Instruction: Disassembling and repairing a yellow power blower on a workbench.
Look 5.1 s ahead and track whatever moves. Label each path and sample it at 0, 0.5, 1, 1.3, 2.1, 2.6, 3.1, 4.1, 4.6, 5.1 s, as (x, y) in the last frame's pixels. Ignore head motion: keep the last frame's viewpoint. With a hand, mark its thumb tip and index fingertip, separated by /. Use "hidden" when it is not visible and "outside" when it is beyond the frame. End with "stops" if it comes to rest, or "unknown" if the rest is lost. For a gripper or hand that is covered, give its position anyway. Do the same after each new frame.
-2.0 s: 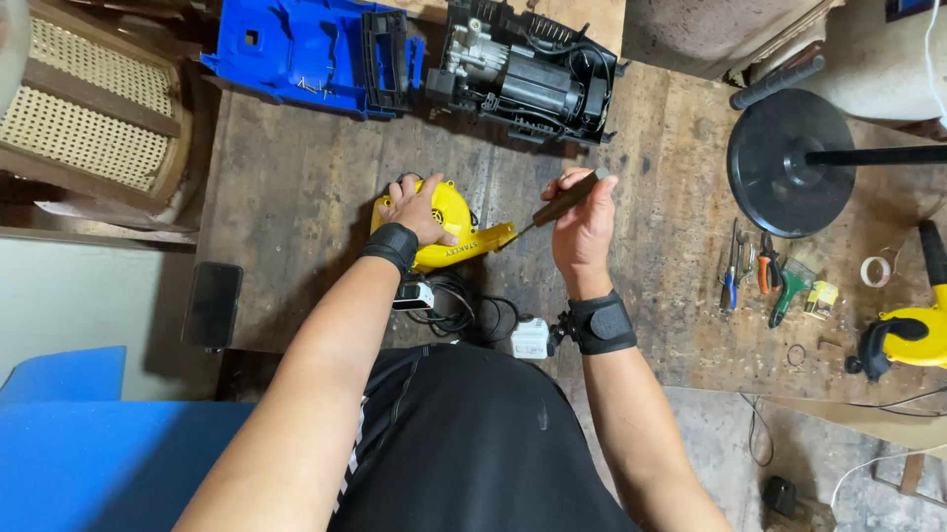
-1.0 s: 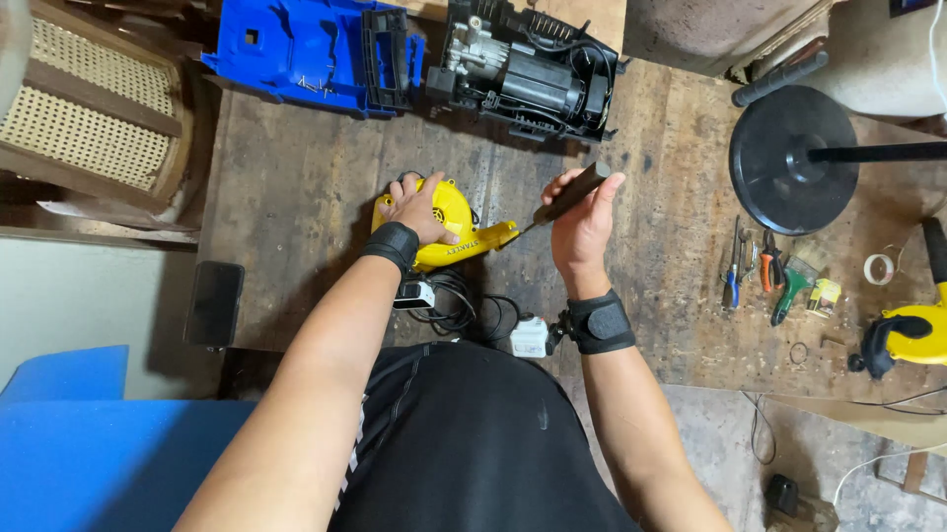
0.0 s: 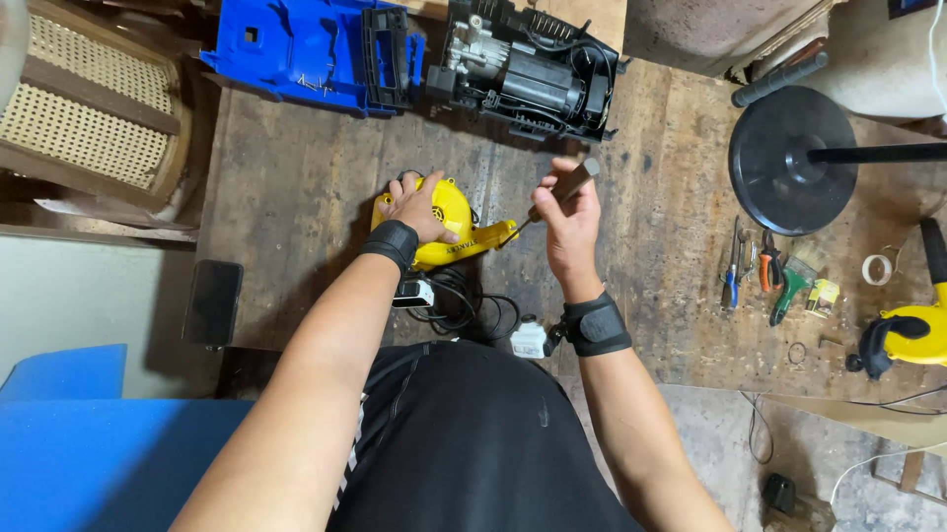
brown-handled screwdriver: (556, 195) (564, 211) (558, 236) (562, 230) (555, 223) (549, 229) (546, 215) (676, 258) (601, 225) (535, 234)
left hand: (454, 244)/(440, 174) (453, 245)/(440, 174) (453, 245)/(440, 174) (453, 246)/(440, 175) (453, 246)/(440, 175) (453, 247)/(440, 175) (453, 246)/(439, 175) (451, 245)/(431, 174) (449, 262)/(458, 193) (454, 261)/(461, 190)
right hand: (541, 192)/(556, 164) (546, 218)/(551, 193) (516, 243)/(525, 238) (518, 238)/(533, 238) (518, 236)/(519, 228) (512, 244)/(519, 214) (518, 237)/(520, 227) (642, 261)/(640, 275) (571, 232)/(573, 225) (509, 243)/(517, 230)

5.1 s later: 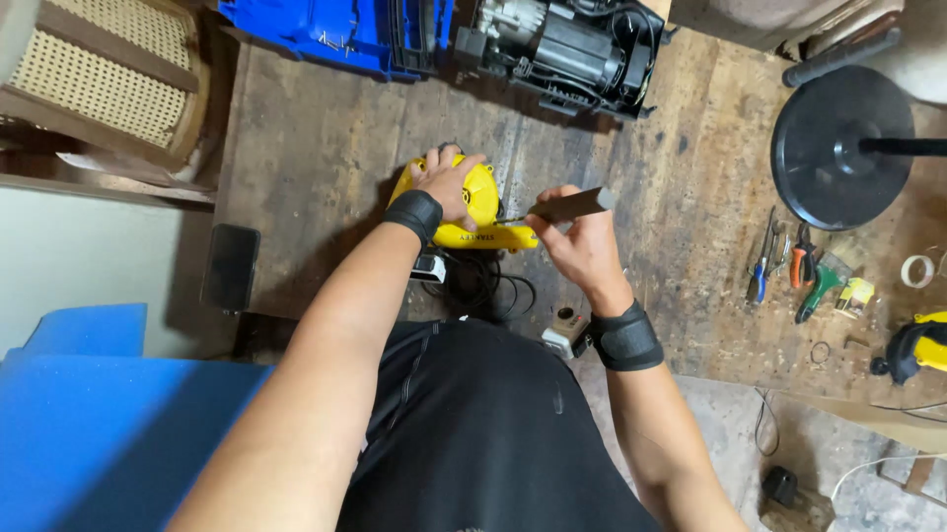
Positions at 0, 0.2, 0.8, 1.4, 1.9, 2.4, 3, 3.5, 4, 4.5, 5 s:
brown-handled screwdriver: (558, 210) (547, 210) (549, 205) (566, 193) (521, 228) (538, 206) stops
left hand: (471, 233)/(483, 160) (470, 236)/(483, 162) (472, 236)/(482, 162) (472, 233)/(479, 160) (472, 233)/(477, 160) (477, 230)/(481, 154) (496, 217)/(501, 211) (488, 222)/(492, 220) (490, 250)/(500, 220) stops
right hand: (530, 218)/(540, 205) (522, 220)/(530, 206) (524, 215)/(532, 203) (538, 198)/(553, 191) (506, 241)/(508, 219) (518, 222)/(522, 203) (516, 218)/(520, 200) (536, 188)/(564, 170) (541, 195)/(564, 178) (550, 201)/(553, 165) (541, 199)/(567, 181)

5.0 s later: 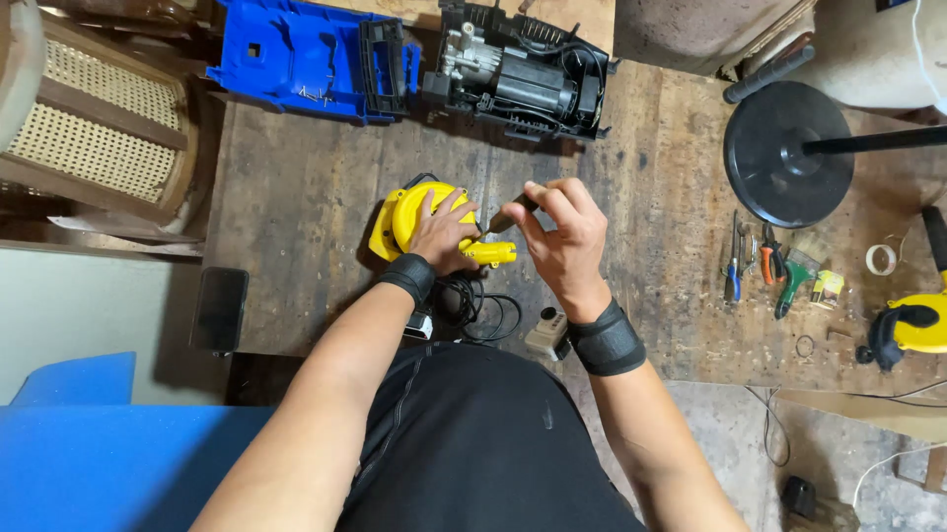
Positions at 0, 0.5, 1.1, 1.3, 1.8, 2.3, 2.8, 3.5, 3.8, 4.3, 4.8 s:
brown-handled screwdriver: (507, 216) (504, 216) (505, 216) (507, 210) (505, 213) (504, 211) (509, 214) (510, 200) (504, 204) (493, 204) (495, 202)
right hand: (508, 206)/(529, 187) (510, 208)/(520, 183) (516, 205)/(531, 184) (533, 197)/(534, 177) (524, 200)/(523, 187) (531, 202)/(519, 184) (516, 204)/(525, 180) (552, 170)/(534, 162) (515, 182)/(526, 168) (522, 175)/(489, 167) (516, 179)/(502, 178)

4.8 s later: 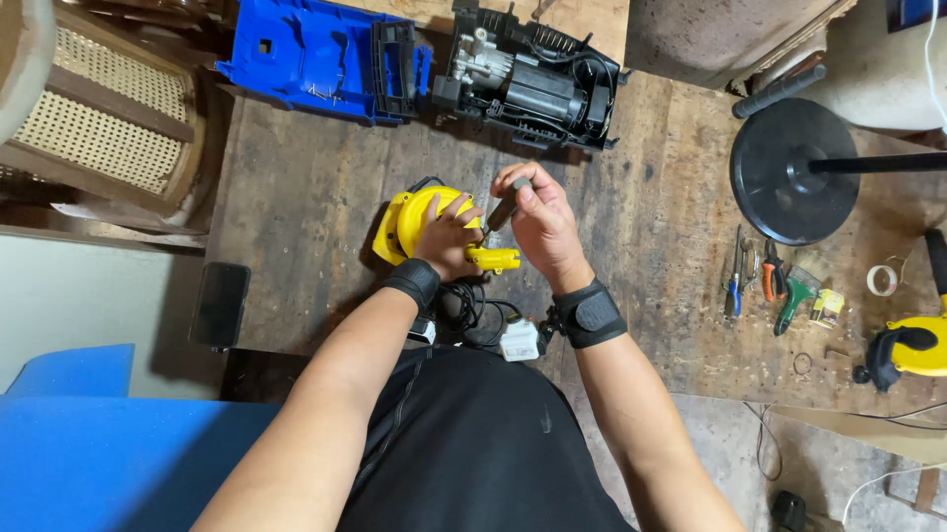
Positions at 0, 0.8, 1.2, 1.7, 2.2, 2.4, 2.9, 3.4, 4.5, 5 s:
brown-handled screwdriver: (503, 211) (506, 205) (508, 215) (508, 214) (520, 223) (526, 227) (533, 231) (530, 231) (530, 239) (527, 231)
left hand: (478, 273)/(477, 244) (478, 276)/(477, 243) (479, 275)/(478, 243) (472, 249)/(474, 245) (468, 249)/(473, 243) (473, 250)/(478, 243) (480, 251)/(480, 240) (479, 248)/(473, 241) (479, 259)/(473, 247) (478, 261)/(471, 248)
right hand: (525, 190)/(511, 188) (542, 180)/(502, 172) (564, 186)/(514, 190) (530, 177)/(515, 184) (534, 203)/(540, 184) (539, 207)/(546, 186) (537, 216)/(548, 181) (517, 223)/(531, 175) (521, 224)/(538, 186) (515, 226)/(534, 182)

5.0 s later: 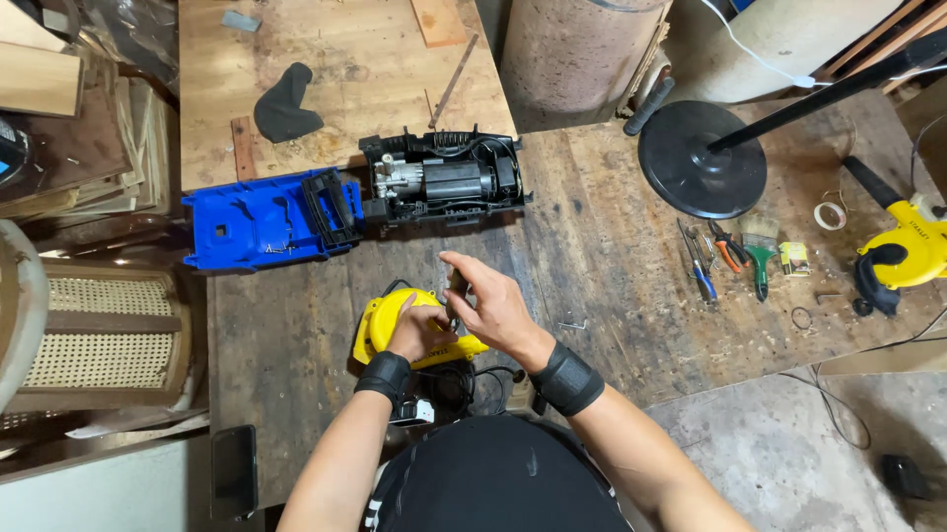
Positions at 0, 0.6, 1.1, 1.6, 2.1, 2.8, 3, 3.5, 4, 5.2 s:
brown-handled screwdriver: (456, 294) (455, 298) (453, 305) (452, 306) (453, 305) (468, 301) (471, 301) (482, 300) (489, 303) (503, 302)
left hand: (455, 338)/(444, 329) (447, 349)/(450, 318) (438, 345)/(446, 334) (437, 343)/(445, 337) (438, 348)/(444, 343) (442, 347)/(444, 338) (443, 344)/(447, 334) (441, 344)/(447, 335) (442, 345)/(445, 344) (457, 342)/(457, 336)
right hand: (447, 293)/(444, 254) (456, 290)/(450, 254) (454, 301)/(446, 265) (453, 303)/(445, 265) (457, 301)/(448, 266) (471, 293)/(466, 258) (476, 294)/(472, 258) (487, 294)/(485, 257) (495, 294)/(494, 259) (505, 297)/(507, 264)

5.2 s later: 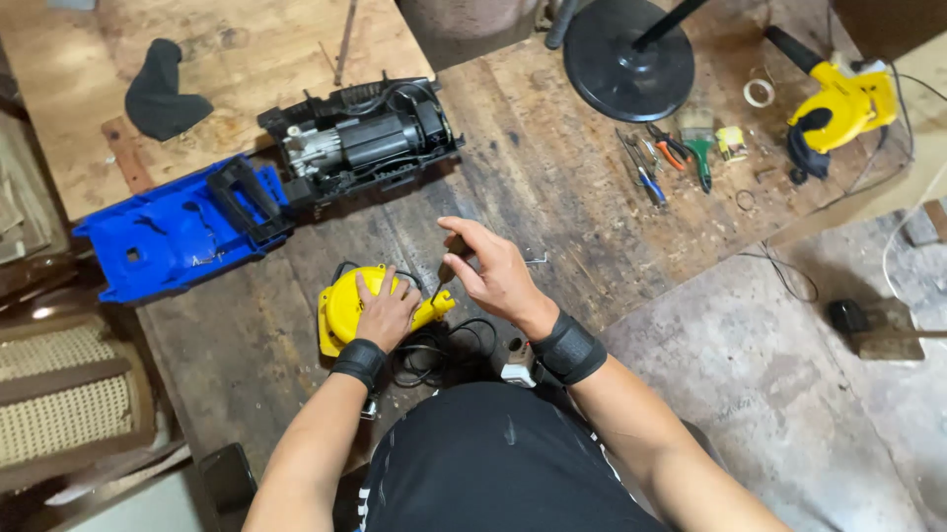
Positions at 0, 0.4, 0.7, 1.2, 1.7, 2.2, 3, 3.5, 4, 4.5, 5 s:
yellow power blower with bare outlet: (368, 310) (375, 311) (372, 311) (327, 321) (327, 321) (327, 321) (327, 321) (324, 342) (324, 347) (325, 349) (331, 351)
brown-handled screwdriver: (448, 265) (476, 262) (511, 259) (545, 255) (563, 266) (560, 263) (534, 256) (483, 270) (428, 300) (383, 304) (359, 317)
left hand: (418, 305)/(416, 298) (420, 299)/(413, 295) (418, 299)/(410, 298) (450, 295)/(434, 294) (446, 320)/(443, 317) (450, 323)/(452, 319) (425, 323)/(416, 320) (333, 363)/(317, 352) (378, 341)/(323, 300) (353, 368)/(373, 307) (365, 372)/(379, 304)
right hand: (450, 259)/(443, 223) (473, 259)/(473, 221) (519, 247)/(525, 213) (557, 245)/(569, 217) (563, 264)/(572, 239) (563, 261)/(571, 241) (543, 248)/(550, 223) (496, 258)/(501, 225) (447, 288)/(458, 253) (400, 289)/(398, 254) (371, 306)/(357, 271)

